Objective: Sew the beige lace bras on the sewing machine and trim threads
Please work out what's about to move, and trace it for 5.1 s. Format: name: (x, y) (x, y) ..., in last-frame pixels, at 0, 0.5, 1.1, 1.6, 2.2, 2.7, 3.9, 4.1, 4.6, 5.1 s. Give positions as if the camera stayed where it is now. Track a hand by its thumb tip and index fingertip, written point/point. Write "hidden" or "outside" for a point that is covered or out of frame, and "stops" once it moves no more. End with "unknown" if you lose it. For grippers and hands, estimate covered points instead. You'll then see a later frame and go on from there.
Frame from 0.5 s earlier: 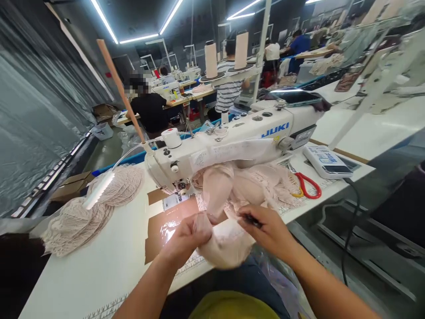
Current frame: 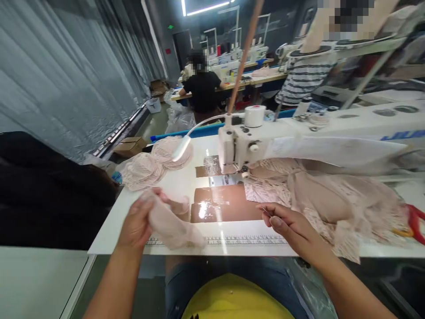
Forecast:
black thread snips: (267, 212) (185, 222) (256, 207) (271, 210) stops
beige lace bra cup: (181, 208) (181, 205) (183, 212) (199, 220) (209, 242) (230, 227) (199, 218) (198, 218) (210, 242) (215, 237)
beige lace bra cup: (171, 227) (192, 255) (155, 230) (134, 216) stops
left hand: (157, 200)/(159, 193) (187, 239)/(198, 227) (153, 220)/(153, 191) (193, 224)/(193, 228) (185, 223)/(185, 221) (163, 233)/(163, 210) (175, 217)/(174, 220) (179, 220)/(182, 221) (196, 237)/(198, 199) (197, 212)/(201, 217)
right hand: (268, 215)/(256, 211) (189, 224)/(188, 231) (253, 210)/(252, 203) (196, 232)/(200, 227) (217, 235)/(212, 225) (219, 278)/(220, 284) (231, 200)/(233, 200) (220, 206)/(225, 208) (210, 240)/(212, 254) (214, 226)/(215, 229)

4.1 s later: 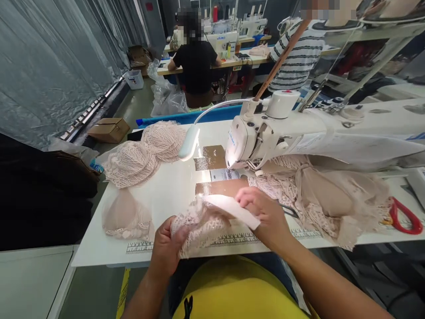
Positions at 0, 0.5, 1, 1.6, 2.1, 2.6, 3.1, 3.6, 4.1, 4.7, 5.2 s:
beige lace bra cup: (209, 223) (226, 250) (228, 243) (229, 237) (230, 221) (219, 224) (224, 236) (222, 240) (222, 245) (214, 232) (217, 213)
left hand: (188, 227)/(190, 226) (211, 248)/(207, 200) (209, 216)/(212, 221) (217, 222)/(217, 230) (191, 213)/(207, 203) unknown
right hand: (236, 210)/(241, 212) (233, 256)/(233, 267) (229, 232)/(228, 234) (234, 219)/(223, 225) (241, 205)/(238, 214) (238, 212)/(236, 222) (233, 235)/(242, 242) (223, 226)/(229, 233) (221, 224)/(228, 231) (240, 199)/(237, 205) (238, 196)/(237, 197)

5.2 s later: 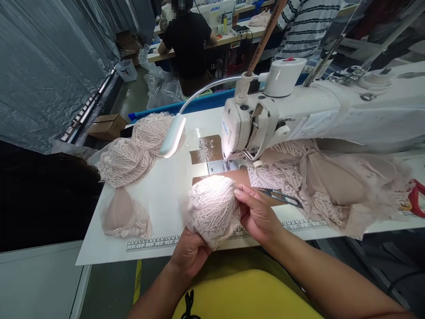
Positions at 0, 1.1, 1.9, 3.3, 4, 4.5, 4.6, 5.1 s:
beige lace bra cup: (212, 210) (225, 230) (215, 178) (213, 166) (173, 203) stops
beige lace bra cup: (126, 215) (126, 215) (126, 215) (126, 215) (127, 220) (137, 254) (174, 260) (232, 236)
left hand: (217, 236)/(213, 210) (221, 217)/(214, 224) (238, 185)/(232, 190) (224, 173)/(227, 166) (117, 201)/(115, 197) (100, 251)/(113, 251) (154, 245)/(158, 249) (207, 221)/(205, 214)
right hand: (234, 191)/(234, 192) (221, 217)/(228, 221) (244, 182)/(236, 186) (242, 180)/(231, 177) (236, 181)/(229, 176) (223, 236)/(208, 191) (212, 248)/(193, 212) (251, 238)/(226, 214)

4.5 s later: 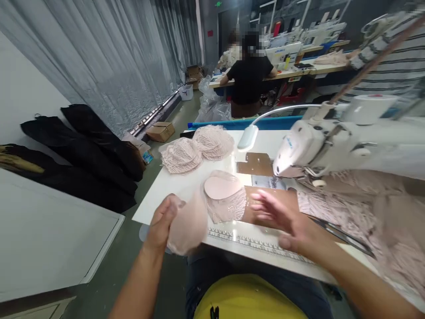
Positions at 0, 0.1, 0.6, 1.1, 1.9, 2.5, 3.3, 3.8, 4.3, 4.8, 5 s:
beige lace bra cup: (224, 195) (224, 195) (224, 195) (190, 193) stops
beige lace bra cup: (188, 223) (220, 239) (279, 243) (392, 231) (257, 267) (254, 251) (251, 249) (250, 255) (256, 252) (253, 253) (269, 258)
left hand: (174, 204)/(177, 210) (215, 213)/(213, 221) (259, 215)/(255, 211) (212, 222)/(211, 194) (248, 257)/(249, 207) (243, 247)/(243, 235) (245, 248)/(250, 240) (251, 265)/(250, 262) (226, 238)/(213, 237) (236, 245)/(234, 248) (220, 232)/(216, 229)
right hand: (273, 233)/(257, 194) (266, 235)/(241, 207) (308, 243)/(276, 219) (300, 257)/(294, 254) (269, 254)/(262, 262) (283, 227)/(269, 228) (257, 240)/(262, 249) (260, 237)/(264, 247) (266, 236)/(273, 244) (279, 234)/(283, 241) (280, 231)/(283, 237)

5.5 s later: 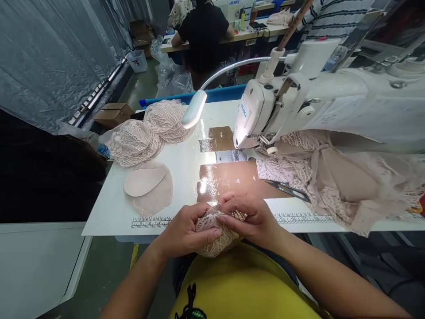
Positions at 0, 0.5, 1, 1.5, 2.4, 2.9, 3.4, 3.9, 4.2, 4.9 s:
beige lace bra cup: (218, 232) (223, 225) (227, 221) (222, 212) (218, 168) (216, 166) (216, 161) (216, 155) (213, 158) (232, 196)
left hand: (220, 232)/(220, 223) (217, 209)/(217, 211) (222, 201)/(222, 210) (204, 189)/(205, 191) (238, 176)/(236, 177) (243, 170)/(243, 169) (236, 164)/(239, 161) (231, 160)/(234, 155) (221, 162)/(229, 156) (238, 178)/(243, 174)
right hand: (221, 218)/(226, 224) (225, 203)/(230, 211) (227, 198)/(229, 202) (252, 174)/(244, 177) (260, 170)/(250, 175) (248, 173)/(241, 172) (251, 169)/(238, 164) (254, 171)/(240, 167) (251, 168)/(239, 166) (252, 172)/(240, 168)

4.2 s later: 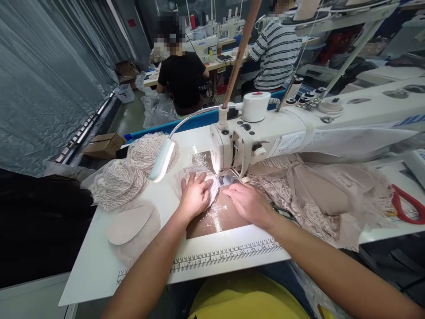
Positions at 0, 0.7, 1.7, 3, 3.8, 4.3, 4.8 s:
beige lace bra cup: (198, 188) (220, 227) (209, 209) (200, 205) (199, 204) (198, 200) (195, 191)
left hand: (205, 191)/(213, 183) (222, 209)/(227, 201) (208, 201)/(219, 194) (218, 214)/(227, 208) (214, 212)/(225, 203) (212, 206)/(224, 195) (212, 198)/(225, 192)
right hand: (233, 195)/(223, 193) (235, 198)/(224, 195) (233, 193)/(227, 193) (243, 217)/(231, 213) (246, 213)/(232, 210) (240, 207)/(231, 206) (235, 198)/(227, 198)

